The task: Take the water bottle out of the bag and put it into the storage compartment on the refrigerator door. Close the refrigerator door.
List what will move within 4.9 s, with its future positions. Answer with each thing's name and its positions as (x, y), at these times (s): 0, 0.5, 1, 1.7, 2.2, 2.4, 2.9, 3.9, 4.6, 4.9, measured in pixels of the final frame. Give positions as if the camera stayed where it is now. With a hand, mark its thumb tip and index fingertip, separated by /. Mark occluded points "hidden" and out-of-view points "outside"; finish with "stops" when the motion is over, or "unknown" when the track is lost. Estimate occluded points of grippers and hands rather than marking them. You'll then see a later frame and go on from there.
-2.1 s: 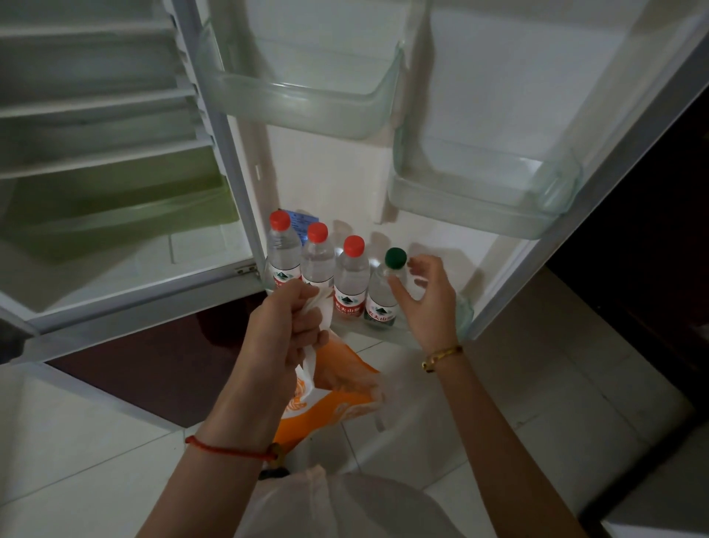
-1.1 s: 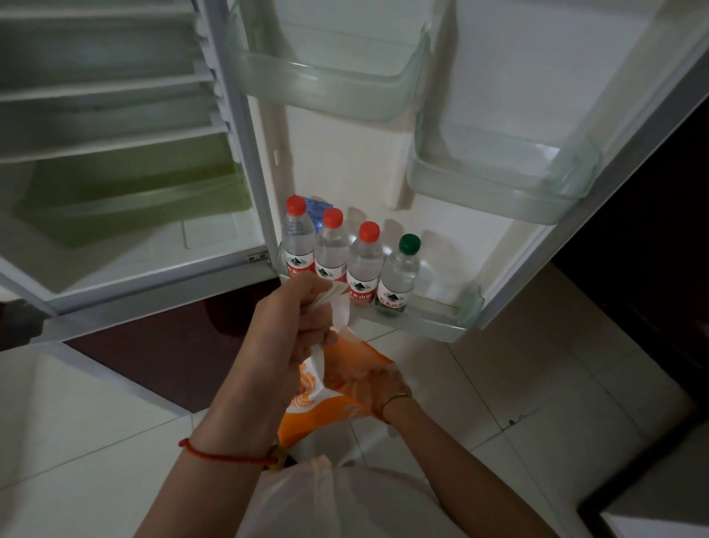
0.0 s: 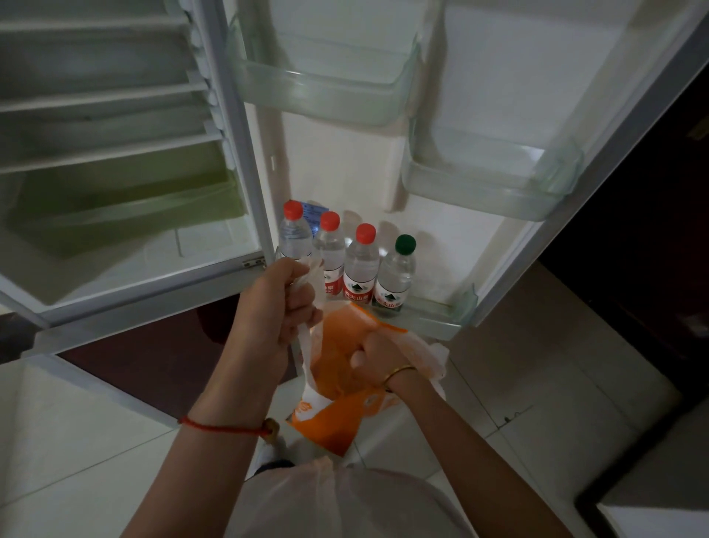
white-capped water bottle: hidden (395, 322) (442, 288) (432, 275) (432, 276) (426, 288) stops
orange and white plastic bag: (349, 375) (356, 383) (352, 380) (360, 388) (338, 379) (326, 385) (273, 409) (199, 453) stops
left hand: (304, 268)/(314, 275) (350, 284)/(347, 291) (364, 289)/(365, 291) (359, 287)/(355, 292) (335, 300)/(330, 310) (301, 317)/(308, 325) (205, 359)/(217, 363) (127, 338)/(138, 330) (182, 282)/(194, 266) (243, 270)/(255, 249)
right hand: (359, 357)/(363, 362) (397, 309)/(404, 296) (459, 268)/(465, 254) (426, 240)/(455, 250) (423, 251)/(460, 248) (400, 286)/(412, 276) (286, 356)/(286, 353) (219, 355)/(223, 351) (255, 305)/(271, 289) (324, 293)/(346, 271)

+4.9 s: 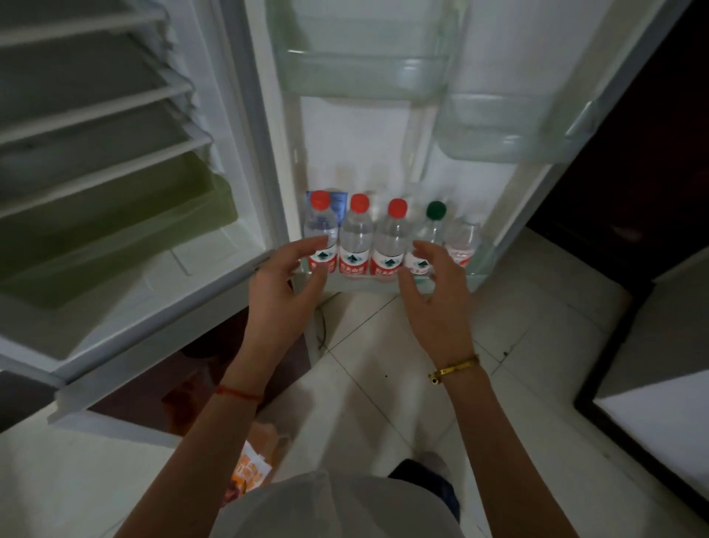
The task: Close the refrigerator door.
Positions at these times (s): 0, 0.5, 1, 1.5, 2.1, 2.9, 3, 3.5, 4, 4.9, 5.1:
dark red upper refrigerator door with white lining: (432, 105) (432, 105) (432, 105) (417, 54) (441, 70) (484, 141) (480, 151) (324, 183) (161, 144) outside outside
left hand: (320, 265)/(326, 241) (492, 212)/(496, 181) (611, 166)/(610, 131) (618, 168)/(611, 131) (672, 227)/(678, 168) outside outside (672, 498)/outside (469, 513)/outside (118, 495)/outside (57, 473)/outside
right hand: (401, 268)/(413, 243) (555, 208)/(564, 183) (614, 148)/(625, 120) (621, 119)/(619, 100) (666, 164)/(644, 139) outside outside (663, 431)/(653, 400) (453, 458)/(418, 368) (118, 427)/(15, 367) (56, 405)/outside

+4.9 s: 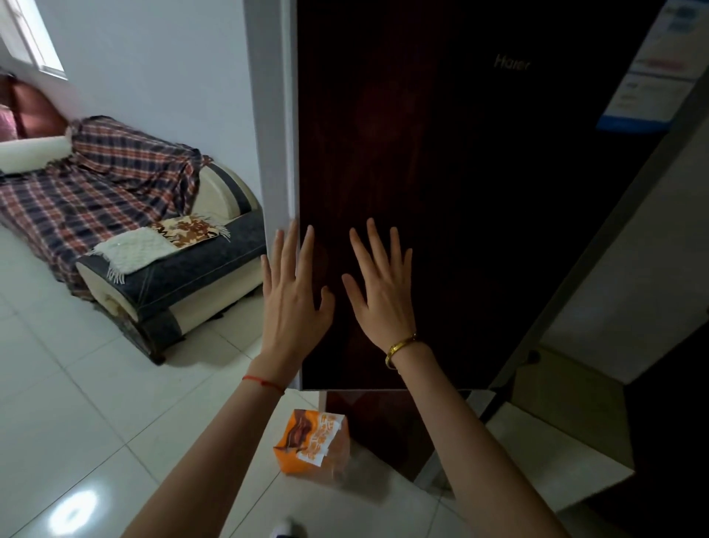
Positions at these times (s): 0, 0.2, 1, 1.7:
left hand: (322, 287)/(306, 228) (326, 266)/(316, 214) (332, 212)/(328, 172) (345, 213)/(350, 175)
right hand: (345, 274)/(357, 233) (346, 256)/(357, 220) (362, 215)/(376, 189) (368, 214)/(383, 184)

